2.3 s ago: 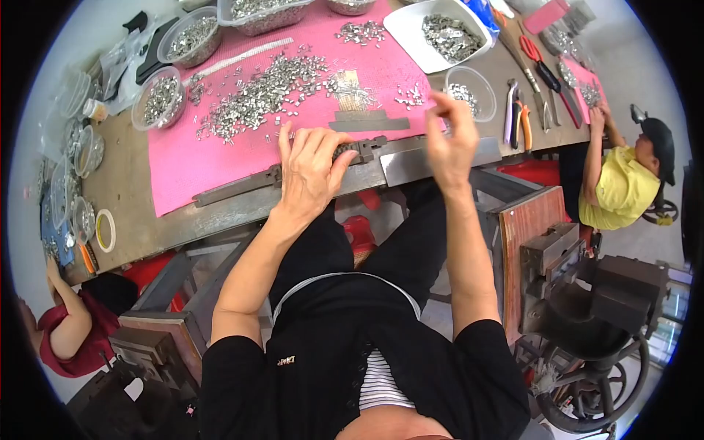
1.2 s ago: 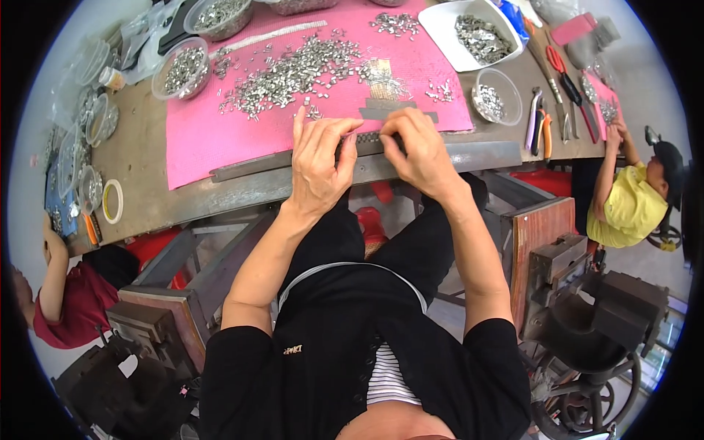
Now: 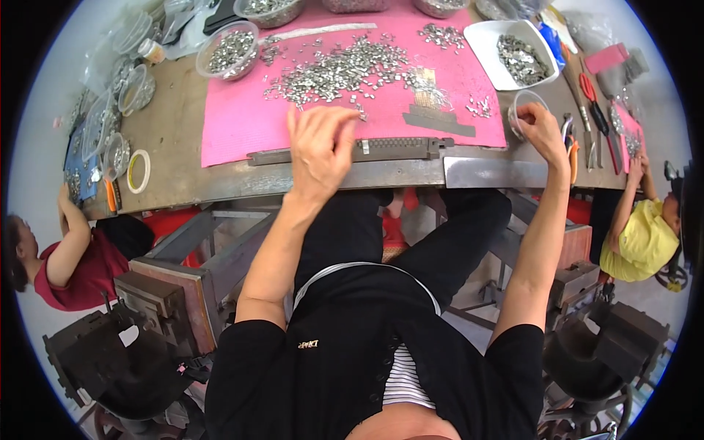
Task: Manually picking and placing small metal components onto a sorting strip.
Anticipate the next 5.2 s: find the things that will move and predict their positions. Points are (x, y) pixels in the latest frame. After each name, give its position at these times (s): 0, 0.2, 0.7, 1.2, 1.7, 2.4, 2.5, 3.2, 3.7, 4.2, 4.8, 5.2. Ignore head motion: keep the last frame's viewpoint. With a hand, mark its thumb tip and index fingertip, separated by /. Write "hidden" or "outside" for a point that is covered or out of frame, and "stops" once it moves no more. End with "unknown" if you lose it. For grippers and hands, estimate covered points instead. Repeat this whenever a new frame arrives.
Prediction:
left hand: (351, 124)/(354, 115) (317, 112)/(316, 105) (326, 100)/(324, 97) (325, 102)/(319, 100) (322, 102)/(320, 99) (317, 112)/(316, 107) (337, 123)/(336, 117) (371, 148)/(368, 141) (318, 120)/(314, 115) (294, 110)/(290, 106) (303, 126)/(301, 122) (352, 140)/(351, 136)
right hand: (516, 118)/(517, 114) (515, 115)/(516, 113) (452, 122)/(452, 116) (452, 121)/(445, 112) (446, 121)/(451, 117) (429, 148)/(431, 142) (431, 146)/(431, 141) (427, 158)/(429, 136) (394, 121)/(397, 114) (327, 100)/(328, 97) (326, 104)/(328, 100) (364, 107)/(363, 102)

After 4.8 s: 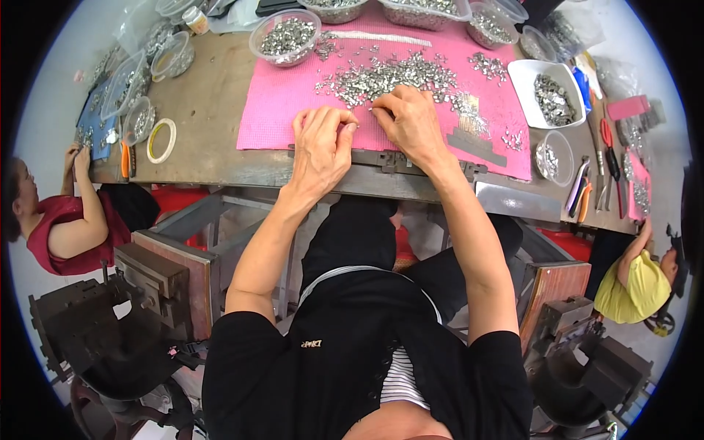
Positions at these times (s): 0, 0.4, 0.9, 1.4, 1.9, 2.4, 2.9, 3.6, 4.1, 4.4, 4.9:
left hand: (351, 126)/(351, 122) (397, 150)/(398, 146) (415, 162)/(415, 155) (342, 108)/(339, 104) (342, 109)/(339, 105) (343, 111)/(340, 108) (345, 111)/(344, 106) (346, 111)/(345, 106) (348, 111)/(347, 107) (424, 161)/(426, 154) (395, 123)/(396, 102)
right hand: (374, 109)/(377, 106) (413, 120)/(413, 115) (431, 166)/(430, 160) (390, 105)/(391, 102) (422, 130)/(427, 128) (434, 164)/(437, 160) (405, 106)/(401, 101) (392, 107)/(391, 102) (412, 113)/(416, 112) (446, 160)/(453, 156) (443, 170)/(444, 163)

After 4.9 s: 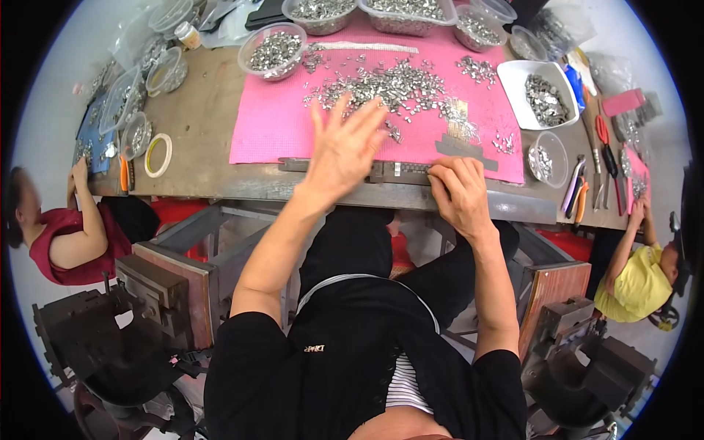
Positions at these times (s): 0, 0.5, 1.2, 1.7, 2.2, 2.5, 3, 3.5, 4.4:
right hand: (433, 177)/(434, 170) (380, 121)/(369, 100) (399, 135)/(392, 126) (374, 126)/(371, 120) (367, 124)/(369, 122) (398, 125)/(401, 122) (439, 174)/(441, 169) (446, 170)/(450, 162) (446, 191)/(460, 177)

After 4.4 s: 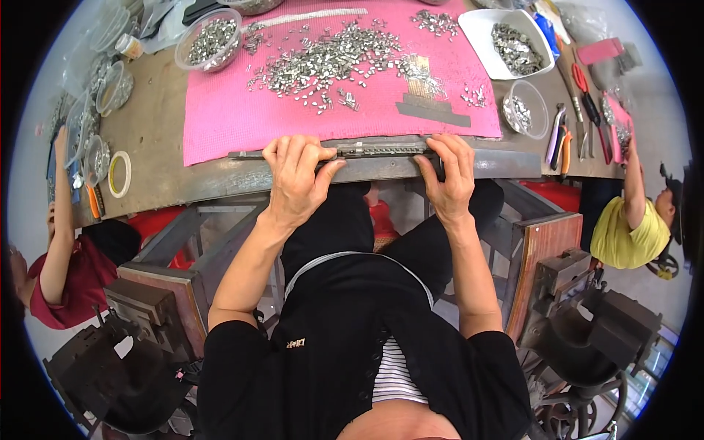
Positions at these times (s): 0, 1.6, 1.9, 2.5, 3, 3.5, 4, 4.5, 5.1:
right hand: (418, 156)/(430, 139) (369, 88)/(370, 81) (364, 82)/(369, 77) (381, 129)/(383, 126) (379, 137)/(381, 132) (375, 74)/(366, 66) (363, 83)/(364, 77) (377, 97)/(379, 90) (391, 139)/(394, 129)

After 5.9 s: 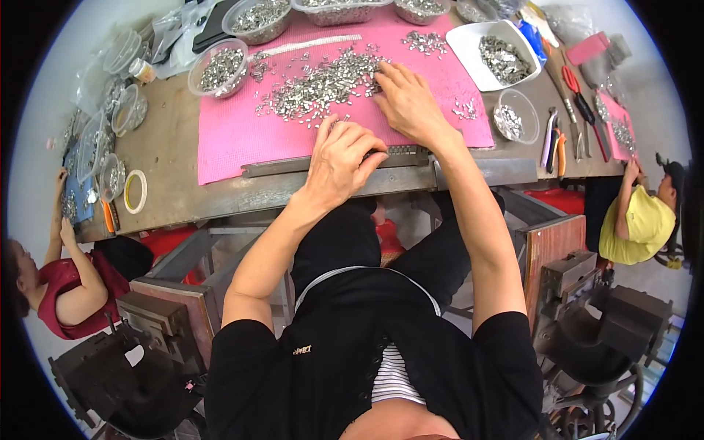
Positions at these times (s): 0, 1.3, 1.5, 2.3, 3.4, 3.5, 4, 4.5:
left hand: (382, 158)/(379, 148) (365, 96)/(365, 90) (366, 98)/(363, 91) (375, 119)/(374, 113) (369, 105)/(367, 100) (368, 103)/(367, 98) (369, 104)/(366, 101) (374, 136)/(372, 131)
right hand: (379, 95)/(379, 72) (398, 114)/(392, 106) (391, 111)/(389, 103) (393, 109)/(391, 102) (389, 108)/(391, 103) (391, 109)/(393, 104) (390, 116)/(389, 108) (389, 117)/(390, 109)

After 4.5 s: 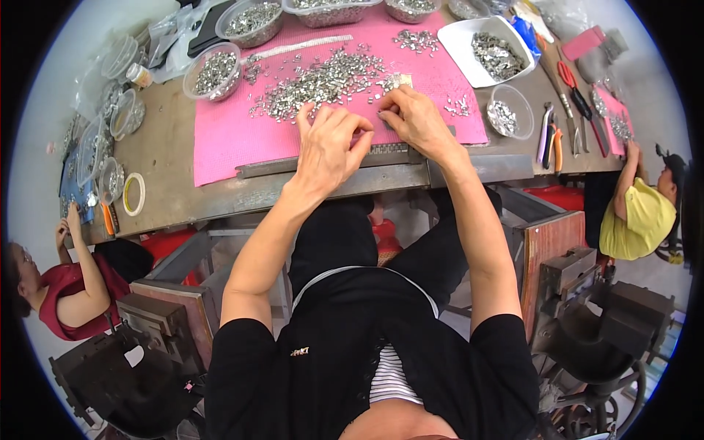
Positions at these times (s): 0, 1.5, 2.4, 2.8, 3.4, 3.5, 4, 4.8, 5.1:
long dark metal slotted sorting strip (jig): (337, 159) (337, 159) (337, 159) (337, 159) (333, 160) (332, 159) (389, 153) (361, 163) (356, 163)
left hand: (366, 134)/(364, 129) (368, 148)/(365, 142) (381, 149)/(377, 145) (388, 151)/(386, 144) (263, 180)/(250, 160) (259, 178)/(246, 158) (391, 171)/(396, 147) (376, 162)/(375, 150) (338, 119)/(335, 114)
right hand: (382, 115)/(383, 108) (382, 115)/(380, 105) (383, 114)/(382, 106) (401, 147)/(404, 141) (404, 144)/(405, 138) (401, 144)/(404, 138) (427, 138)/(435, 123) (438, 59)/(442, 53) (432, 56)/(436, 57)

